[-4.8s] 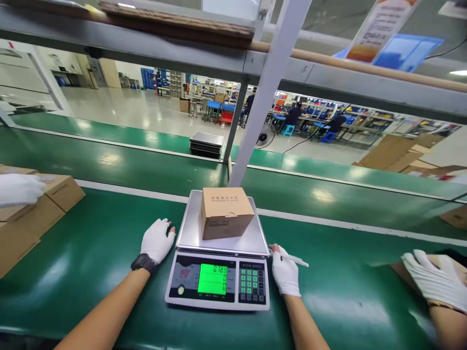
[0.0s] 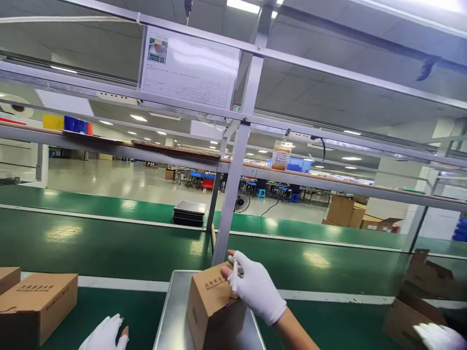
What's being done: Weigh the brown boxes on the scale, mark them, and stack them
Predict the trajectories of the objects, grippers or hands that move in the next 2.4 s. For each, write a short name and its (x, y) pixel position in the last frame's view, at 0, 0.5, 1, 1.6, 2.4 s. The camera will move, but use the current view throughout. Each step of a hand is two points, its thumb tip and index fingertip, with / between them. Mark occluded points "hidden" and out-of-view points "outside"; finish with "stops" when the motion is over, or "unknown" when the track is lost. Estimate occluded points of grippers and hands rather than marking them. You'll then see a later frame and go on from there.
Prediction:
brown cardboard box: (215, 306) (206, 308) (206, 308) (206, 308) (204, 304)
white marker pen: (235, 275) (265, 312) (291, 344) (287, 277) (218, 247)

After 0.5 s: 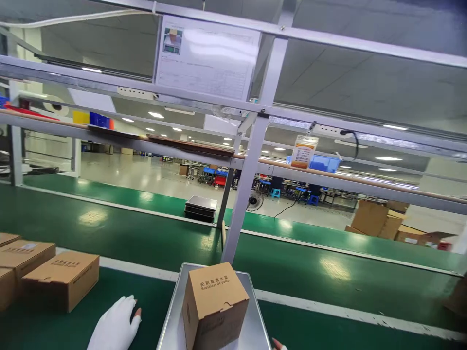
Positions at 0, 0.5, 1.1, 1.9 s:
white marker pen: (276, 318) outside (304, 286) (228, 245)
left hand: (135, 311)/(134, 301) (140, 327)/(139, 324) (163, 287)/(161, 274) (207, 295)/(189, 261)

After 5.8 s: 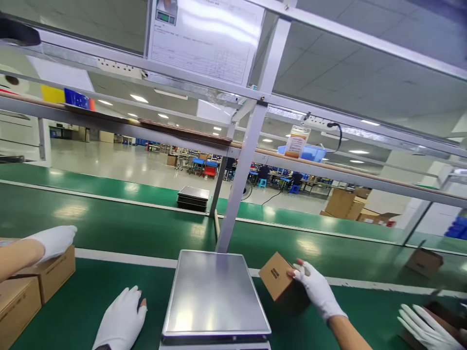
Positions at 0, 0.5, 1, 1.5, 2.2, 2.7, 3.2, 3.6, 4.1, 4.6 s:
brown cardboard box: (283, 282) (218, 278) (218, 278) (218, 278) (217, 279) (216, 278) (216, 278) (216, 278) (217, 278) (213, 278)
white marker pen: (299, 269) (265, 267) (270, 309) (285, 305) (242, 234) (233, 233) (236, 232) (235, 232) (243, 230) (281, 307)
left hand: (140, 302)/(139, 293) (140, 300)/(139, 292) (139, 298)/(140, 291) (136, 327)/(135, 320) (212, 274)/(196, 249) (210, 275)/(196, 249) (210, 276)/(196, 250) (210, 275)/(197, 249) (212, 276)/(197, 249) (116, 321)/(111, 327)
right hand: (290, 267)/(294, 259) (260, 264)/(257, 254) (263, 306)/(263, 302) (263, 296)/(260, 301) (221, 242)/(225, 252) (218, 240)/(220, 254) (221, 239)/(222, 251) (220, 240)/(221, 252) (225, 237)/(226, 247) (266, 291)/(262, 294)

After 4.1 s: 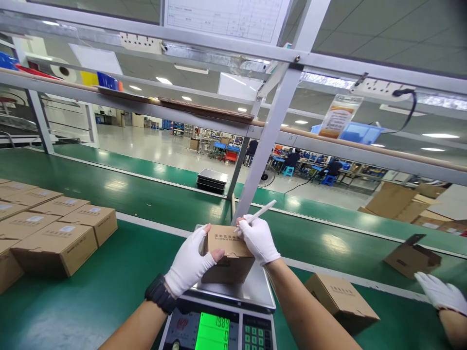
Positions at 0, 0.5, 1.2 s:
white marker pen: (258, 214) (292, 292) (279, 291)
left hand: (222, 250)/(211, 226) (146, 271)/(143, 274) (156, 270)/(152, 268)
right hand: (238, 218)/(239, 228) (277, 275)/(274, 277) (279, 286)/(276, 282)

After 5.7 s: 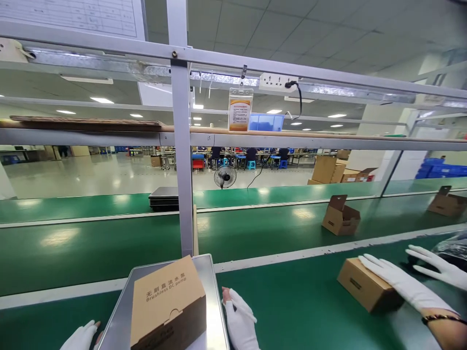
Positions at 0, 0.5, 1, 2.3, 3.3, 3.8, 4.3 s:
brown cardboard box: (169, 306) (169, 306) (169, 306) (162, 307) (143, 314) (50, 340) outside
brown cardboard box: (369, 284) (369, 284) (369, 284) (369, 284) (369, 284) (369, 284) (290, 289)
white marker pen: hidden hidden (244, 303) (182, 240) (191, 237) (260, 268) (294, 274)
right hand: (226, 292)/(222, 291) (224, 297)/(220, 298) (228, 295)/(226, 310) (161, 254)/(165, 269) (166, 249)/(168, 265) (250, 270)/(254, 254) (288, 280)/(293, 258)

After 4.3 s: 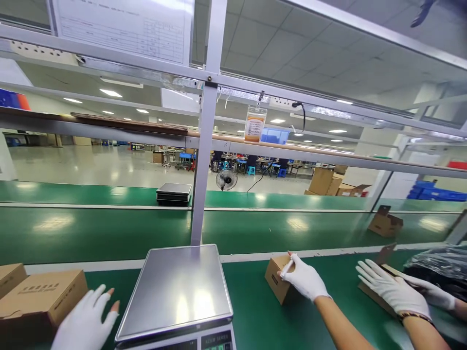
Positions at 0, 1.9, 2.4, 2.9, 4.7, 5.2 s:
brown cardboard box: (283, 278) (187, 272) (187, 272) (187, 272) (49, 339) outside
white marker pen: (287, 267) (253, 290) (253, 249) (203, 225) hidden hidden
left hand: (113, 310)/(111, 296) (112, 325)/(115, 324) (136, 275)/(133, 260) (179, 274)/(163, 245) outside/(12, 340) (45, 307)/(18, 313)
right hand: (282, 272)/(287, 254) (234, 285)/(235, 290) (233, 244)/(231, 254) (186, 234)/(191, 245) unknown

